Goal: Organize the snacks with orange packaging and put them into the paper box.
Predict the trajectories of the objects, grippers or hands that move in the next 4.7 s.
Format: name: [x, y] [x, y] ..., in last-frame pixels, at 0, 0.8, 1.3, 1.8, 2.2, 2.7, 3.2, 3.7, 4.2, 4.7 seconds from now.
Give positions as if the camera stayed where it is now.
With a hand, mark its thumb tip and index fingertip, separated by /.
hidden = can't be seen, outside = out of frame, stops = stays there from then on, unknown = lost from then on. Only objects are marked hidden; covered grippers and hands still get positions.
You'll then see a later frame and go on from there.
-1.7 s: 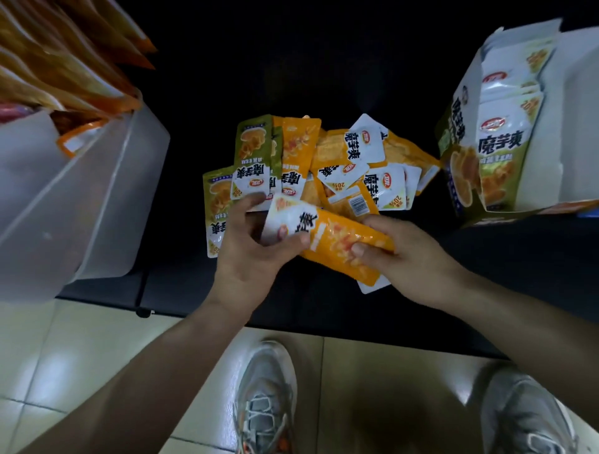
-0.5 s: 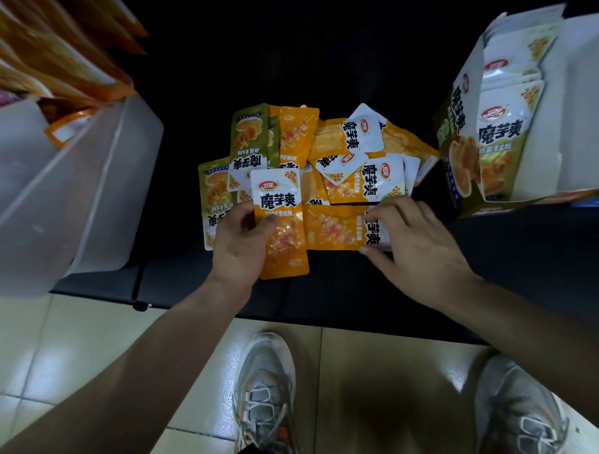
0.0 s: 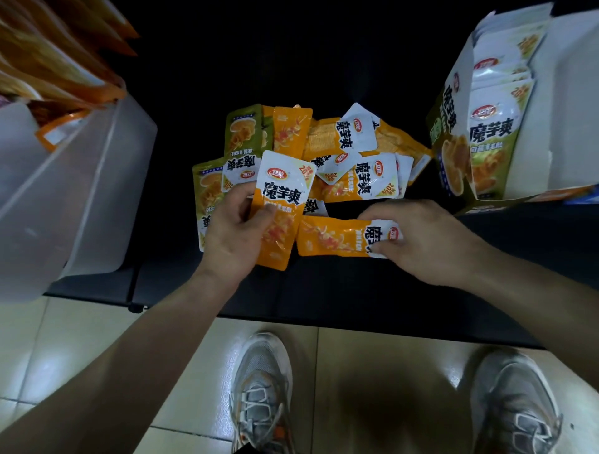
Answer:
orange snack packet: [348, 237] [281, 221] [276, 219] [307, 217] hidden hidden hidden hidden hidden hidden
orange snack packet: [360, 178] [351, 212] [357, 214] [359, 231] [297, 219] [284, 223] [262, 207] hidden hidden hidden
orange snack packet: [402, 172] [402, 172] [402, 172] [402, 172] [372, 171] [367, 201] [367, 230] [318, 232] [281, 220] [273, 215]
orange snack packet: [399, 142] [399, 142] [399, 142] [399, 142] [399, 142] [399, 142] [399, 142] [393, 141] [371, 195] [353, 226]
left hand: [269, 202]/[270, 187] [279, 207]/[274, 197] [274, 206]/[270, 194] [303, 211]/[309, 196] [299, 206]/[292, 195] [287, 209]/[279, 198] [267, 195]/[257, 183] [330, 226]/[322, 204] [290, 205]/[275, 190] [284, 202]/[269, 187]
right hand: [369, 247]/[357, 226] [369, 238]/[371, 216] [366, 239]/[376, 207] [357, 212]/[362, 195] [366, 217]/[367, 181] [370, 244]/[399, 197] [384, 234]/[379, 219] [356, 184]/[368, 163] [376, 236]/[395, 183] [366, 249]/[366, 226]

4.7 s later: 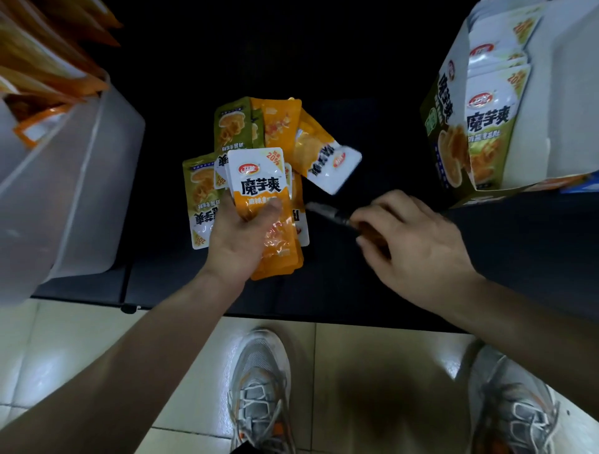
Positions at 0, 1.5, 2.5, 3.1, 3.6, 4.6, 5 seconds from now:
orange snack packet: [344, 220] [245, 219] [270, 222] [252, 210] [311, 235] hidden hidden
orange snack packet: [299, 211] [315, 228] [347, 211] [345, 252] [352, 239] [538, 262] outside
left hand: [275, 197]/[259, 182] [250, 201]/[231, 187] [274, 207]/[259, 193] [261, 195]/[247, 181] [344, 234]/[323, 209] [417, 256]/[383, 208] [473, 235]/[443, 200]
right hand: [359, 243]/[358, 219] [328, 263]/[331, 241] [366, 234]/[381, 192] [368, 249]/[348, 230] [346, 200]/[364, 197] [449, 269]/[431, 225] [532, 258]/[522, 195]

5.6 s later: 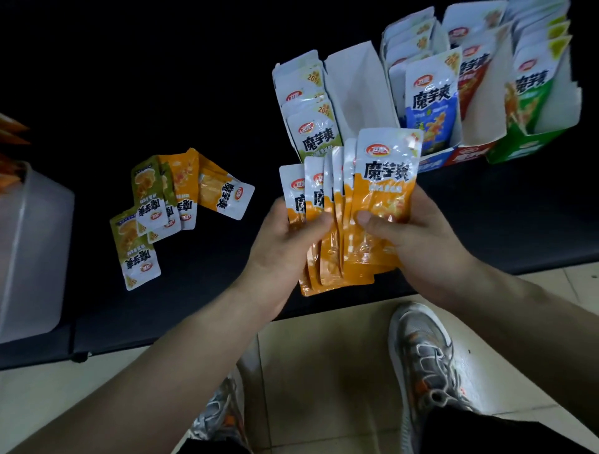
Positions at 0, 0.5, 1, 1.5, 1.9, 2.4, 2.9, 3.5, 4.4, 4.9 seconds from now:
orange snack packet: [382, 198] [321, 214] [359, 77] [377, 73] [377, 72] [374, 125] [365, 114] [359, 101] stops
orange snack packet: [184, 187] [184, 187] [184, 187] [184, 187] [184, 187] [184, 187] [184, 187] [192, 186] [204, 184] [235, 235]
orange snack packet: [225, 193] [225, 193] [225, 193] [225, 193] [225, 193] [225, 193] [225, 193] [225, 193] [235, 209] [268, 228]
left hand: [330, 215]/[320, 196] [340, 220]/[316, 192] [377, 87]/[360, 60] [389, 76]/[355, 44] [385, 82]/[351, 42] [381, 97]/[359, 54] [366, 93]/[361, 48] [238, 154]/[241, 134] [208, 242]/[194, 206] [224, 260]/[209, 228]
right hand: [359, 216]/[366, 178] [336, 207]/[317, 184] [413, 126]/[396, 136] [378, 173]/[375, 147] [374, 185]/[374, 162] [375, 190]/[375, 168] [374, 172]/[366, 154] [337, 159]/[350, 132] [246, 233]/[254, 222] [262, 250]/[269, 214]

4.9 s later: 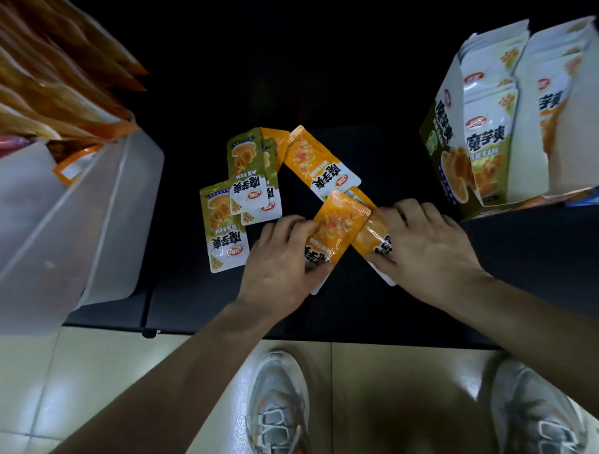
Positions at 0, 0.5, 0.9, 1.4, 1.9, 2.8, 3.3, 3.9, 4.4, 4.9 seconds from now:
orange snack packet: [332, 234] [330, 235] [327, 249] [359, 240] [384, 289] hidden hidden hidden hidden hidden
orange snack packet: [374, 234] [367, 217] [376, 237] [364, 271] [360, 258] [354, 245] [284, 222] [265, 216] [309, 218] hidden
orange snack packet: [320, 165] [320, 165] [320, 165] [320, 165] [320, 165] [320, 165] [329, 182] [341, 219] [339, 238] [227, 210]
left hand: [328, 263]/[315, 223] [307, 260]/[310, 226] [333, 266]/[315, 228] [360, 271]/[347, 241] [344, 274]/[340, 231] [336, 228]/[319, 211] [287, 225]/[278, 207] [265, 215]/[251, 197] [317, 221]/[321, 214] [222, 196]/[208, 189]
right hand: [372, 261]/[387, 220] [392, 240]/[380, 218] [385, 264]/[393, 209] [365, 267]/[384, 223] [368, 272]/[382, 236] [358, 247]/[361, 230] [349, 224]/[347, 205] [363, 228]/[353, 212] [337, 211]/[348, 203] [278, 228]/[261, 191]

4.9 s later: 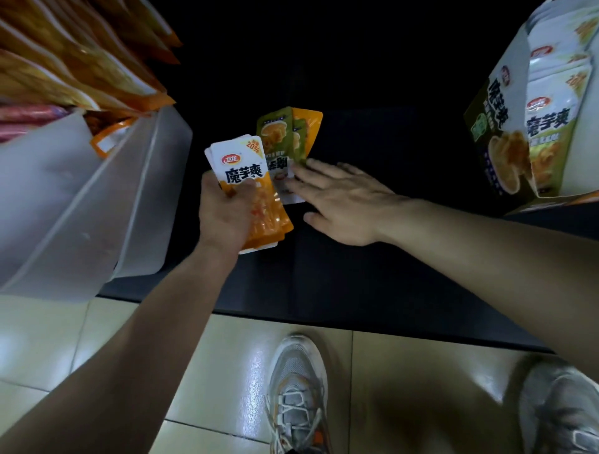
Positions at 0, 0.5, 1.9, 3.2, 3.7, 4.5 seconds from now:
orange snack packet: [251, 192] [270, 215] [326, 209] hidden hidden hidden
orange snack packet: [309, 128] [301, 126] [386, 188] [471, 216] [519, 193] outside
olive green snack packet: [276, 142] [295, 199] stops
olive green snack packet: [299, 143] [271, 145] [281, 167] stops
left hand: [248, 176]/[234, 168] [271, 202]/[264, 189] [328, 193]/[316, 186] [457, 215]/[418, 176] [567, 194]/[533, 134] outside
right hand: [305, 212]/[288, 173] [312, 188]/[290, 154] [387, 202]/[384, 194] [465, 216]/[462, 187] [580, 158]/[531, 175] outside

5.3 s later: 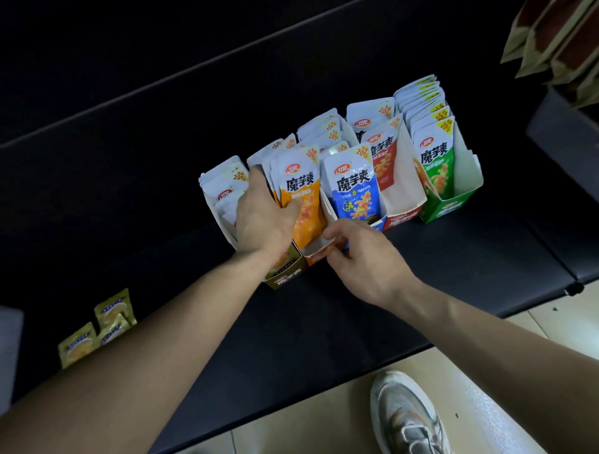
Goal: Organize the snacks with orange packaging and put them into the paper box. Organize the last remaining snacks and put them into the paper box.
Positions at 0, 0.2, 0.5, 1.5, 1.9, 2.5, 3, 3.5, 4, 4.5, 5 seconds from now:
orange snack packet: [302, 195] [303, 206] [296, 205] [289, 215] stops
olive green snack packet: [79, 346] [79, 346] [79, 346] [90, 367] [123, 371] [165, 371] [159, 356] [161, 372] [172, 353] hidden hidden
olive green snack packet: [114, 330] [114, 330] [119, 336] [135, 355] [168, 325] [188, 304] [187, 369] [191, 383] [190, 352] [179, 292] [216, 211]
olive green snack packet: [114, 308] [114, 308] [114, 308] [114, 308] [114, 308] [168, 340] [171, 343] [175, 357] [183, 339] hidden hidden
left hand: [299, 195]/[274, 172] [304, 201]/[283, 173] [281, 197]/[270, 163] [115, 414]/[99, 386] [122, 396]/[127, 377] [149, 383]/[119, 339] [147, 394]/[123, 343] [155, 397]/[139, 373] [151, 371]/[147, 349] [151, 330]/[152, 317] [222, 243]/[207, 227]
right hand: [327, 246]/[324, 232] [315, 249]/[304, 227] [308, 245]/[294, 214] [146, 412]/[129, 381] [158, 373]/[162, 322] [173, 323]/[176, 312] [172, 371]/[176, 343] [170, 397]/[166, 369] [178, 361]/[159, 350] [217, 303]/[211, 296] [273, 271]/[269, 266]

